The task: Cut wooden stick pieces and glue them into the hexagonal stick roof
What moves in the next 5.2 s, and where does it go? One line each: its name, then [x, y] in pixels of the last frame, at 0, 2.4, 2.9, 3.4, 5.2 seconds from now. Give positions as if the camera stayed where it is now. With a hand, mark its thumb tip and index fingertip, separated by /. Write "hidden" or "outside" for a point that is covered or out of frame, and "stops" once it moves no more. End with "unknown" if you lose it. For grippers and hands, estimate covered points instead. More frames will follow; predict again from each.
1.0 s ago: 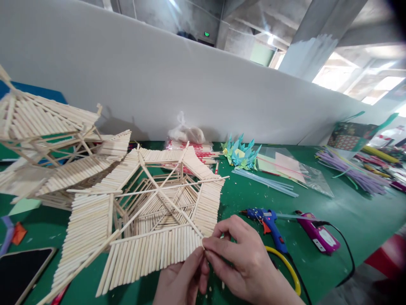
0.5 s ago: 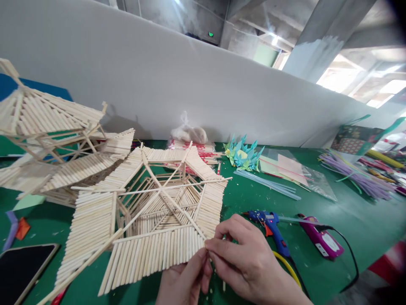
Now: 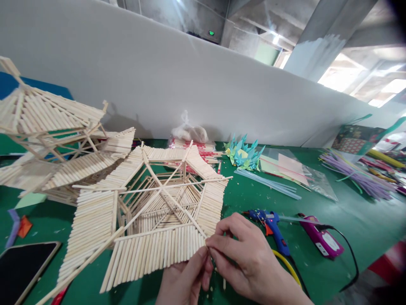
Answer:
short wooden stick piece: [207, 244] [218, 247] [227, 281] [230, 284] outside
right hand: [217, 248]/[206, 250] [222, 246]/[213, 244] [231, 279]/[219, 276] [237, 287]/[228, 279] [230, 304]/outside

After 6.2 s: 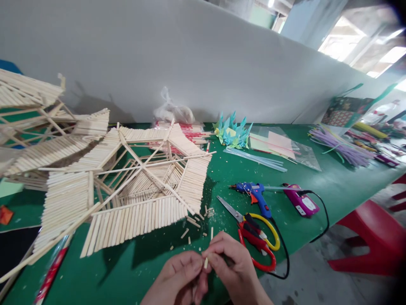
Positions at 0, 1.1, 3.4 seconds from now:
right hand: [209, 257]/[202, 263] [198, 205]/[198, 200] [189, 220]/[183, 211]

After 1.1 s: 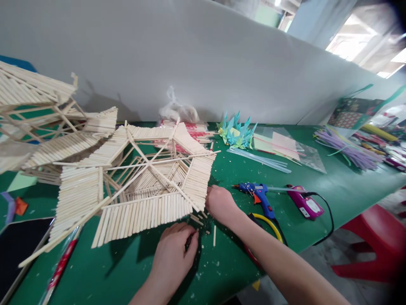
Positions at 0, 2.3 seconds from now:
left hand: [197, 234]/[200, 239] [189, 215]/[189, 223]
right hand: [202, 203]/[201, 198] [194, 216]/[188, 208]

